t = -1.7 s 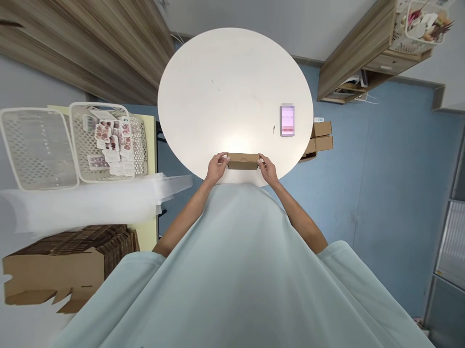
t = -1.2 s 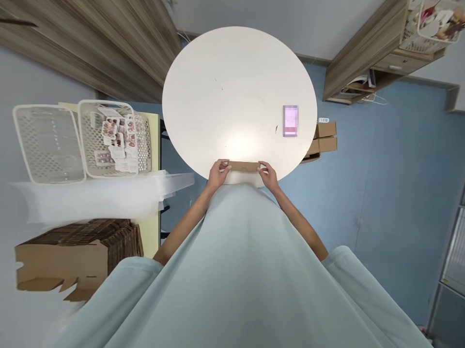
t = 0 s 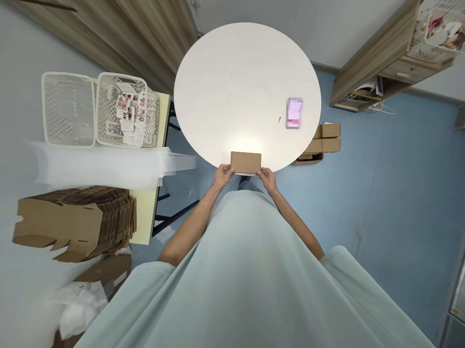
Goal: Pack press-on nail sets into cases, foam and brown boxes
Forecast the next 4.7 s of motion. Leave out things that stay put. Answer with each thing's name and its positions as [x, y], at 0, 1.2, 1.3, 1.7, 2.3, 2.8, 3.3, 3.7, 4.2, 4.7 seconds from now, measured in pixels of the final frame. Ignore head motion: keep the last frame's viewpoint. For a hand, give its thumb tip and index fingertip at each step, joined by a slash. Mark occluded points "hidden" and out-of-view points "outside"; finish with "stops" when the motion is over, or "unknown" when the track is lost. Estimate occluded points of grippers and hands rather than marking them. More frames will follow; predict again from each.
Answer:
small brown cardboard box: [246, 162] [310, 183] [322, 176] [342, 152] [326, 132] [311, 127] [311, 127] stops
left hand: [236, 165]/[230, 166] [298, 191]/[291, 185] [310, 182]/[303, 177] [330, 160]/[325, 158] [324, 138]/[318, 132] [309, 138]/[303, 131] [313, 141]/[306, 135] [317, 139]/[312, 134] [319, 137]/[313, 132] [319, 137]/[315, 129]
right hand: [256, 168]/[259, 169] [325, 195]/[323, 193] [337, 187]/[333, 186] [360, 157]/[353, 160] [338, 136]/[332, 139] [323, 132]/[319, 131] [324, 134]/[319, 134] [323, 134]/[321, 130] [319, 135]/[317, 132] [324, 132]/[323, 128]

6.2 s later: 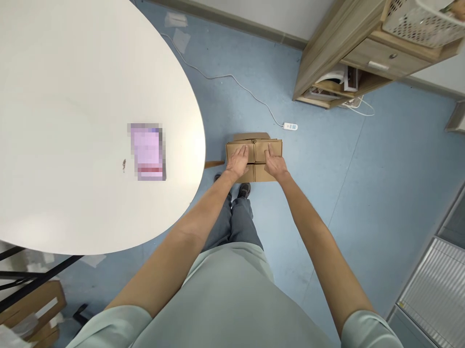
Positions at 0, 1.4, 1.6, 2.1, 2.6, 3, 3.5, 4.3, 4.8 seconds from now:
left hand: [247, 168]/[248, 145] outside outside outside outside outside outside outside unknown
right hand: [267, 164]/[266, 153] outside outside outside unknown

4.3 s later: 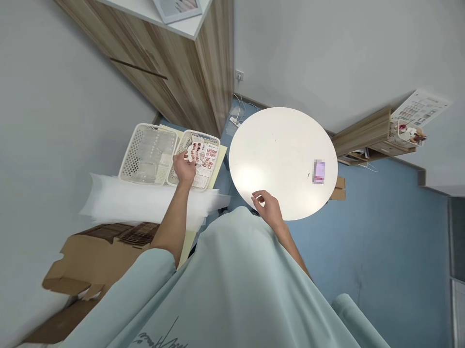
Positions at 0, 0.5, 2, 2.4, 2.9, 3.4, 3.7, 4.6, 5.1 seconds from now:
white card of pink press-on nails: [190, 155] [260, 178] [272, 188] [269, 193] [267, 190] [269, 190] [269, 192] [273, 185] [272, 185]
left hand: [198, 160]/[190, 151] [259, 178]/[254, 170] [274, 184]/[265, 180] [270, 190]/[272, 181] [275, 192]/[267, 177] [267, 186]/[262, 176] [271, 189]/[273, 176] [272, 182]/[266, 171] [278, 185]/[273, 173]
right hand: [253, 197]/[253, 199] [271, 183]/[269, 184] [277, 192]/[275, 197] [274, 196]/[272, 205] [265, 198]/[267, 200] [275, 193]/[273, 197] [276, 194]/[270, 201] [277, 189]/[276, 194] [275, 187]/[272, 191]

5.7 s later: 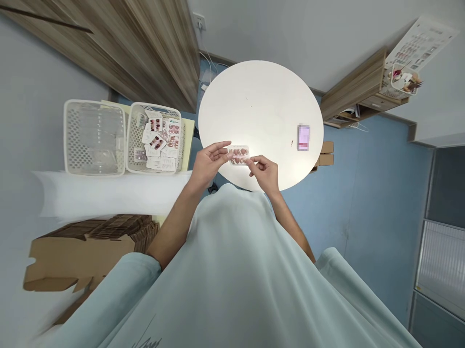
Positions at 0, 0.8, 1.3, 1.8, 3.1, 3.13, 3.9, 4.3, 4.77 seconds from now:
white card of pink press-on nails: [238, 156] [249, 162] [253, 163] [255, 165] hidden hidden hidden hidden hidden
clear hinged plastic case: hidden hidden hidden hidden hidden hidden [96, 149] [97, 152] [110, 148]
left hand: [237, 154]/[232, 144] [247, 165]/[241, 161] [253, 170]/[245, 162] [256, 158]/[249, 157] [184, 168]/[185, 159] [179, 167]/[179, 158] [119, 149]/[96, 147] [124, 149]/[96, 146] [129, 149]/[100, 137]
right hand: [245, 157]/[247, 164] [257, 156]/[254, 156] [260, 162]/[256, 158] [262, 166]/[259, 160] [207, 164]/[210, 156] [202, 163]/[205, 155] [143, 164]/[144, 157] [150, 165]/[151, 158] [154, 165]/[154, 156]

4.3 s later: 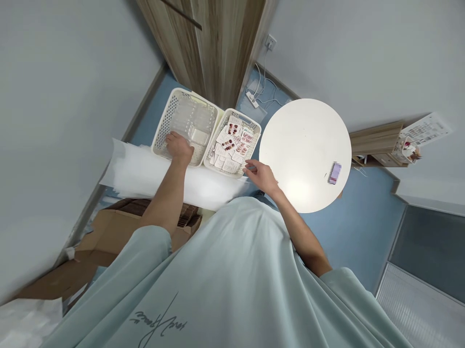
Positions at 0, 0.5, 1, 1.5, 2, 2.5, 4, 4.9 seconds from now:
clear hinged plastic case: [179, 136] [209, 142] [310, 191] [329, 205] [337, 207] [332, 208] [295, 189] [281, 183]
left hand: [202, 141]/[178, 130] [223, 148]/[205, 131] [316, 203]/[310, 180] [333, 216]/[328, 197] [338, 218]/[336, 199] [334, 222]/[332, 199] [299, 192]/[289, 178] [284, 184]/[277, 174]
right hand: [244, 169]/[242, 162] [255, 173]/[252, 164] [308, 202]/[307, 177] [329, 215]/[328, 195] [338, 217]/[334, 197] [333, 220]/[330, 200] [301, 176]/[296, 176] [290, 181]/[287, 181]

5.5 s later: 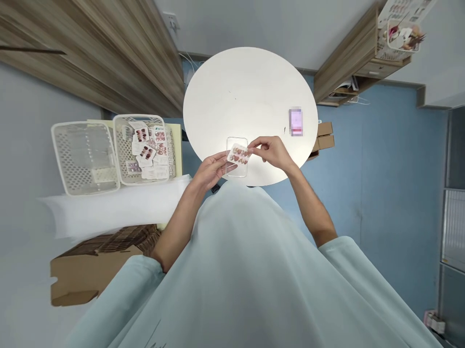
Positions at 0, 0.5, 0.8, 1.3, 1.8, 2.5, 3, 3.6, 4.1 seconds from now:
white card of pink press-on nails: [238, 155] [241, 169] [240, 171] [236, 175] [234, 175] [233, 167] [231, 164] [222, 163] [217, 158]
clear hinged plastic case: [237, 159] [240, 160] [239, 161] [236, 165] [234, 168] [233, 167] [231, 163] [222, 162] [217, 158]
left hand: [231, 156]/[234, 153] [234, 158]/[236, 152] [232, 160]/[235, 154] [227, 164]/[231, 157] [226, 163]/[230, 158] [227, 160]/[230, 152] [228, 171]/[221, 158] [220, 169]/[213, 160] [214, 163]/[211, 160]
right hand: [247, 148]/[250, 150] [249, 160]/[244, 164] [246, 162]/[242, 166] [243, 136]/[248, 148] [240, 149]/[244, 150] [238, 174]/[245, 173] [236, 172]/[243, 172] [226, 170]/[235, 171] [222, 161]/[224, 164]

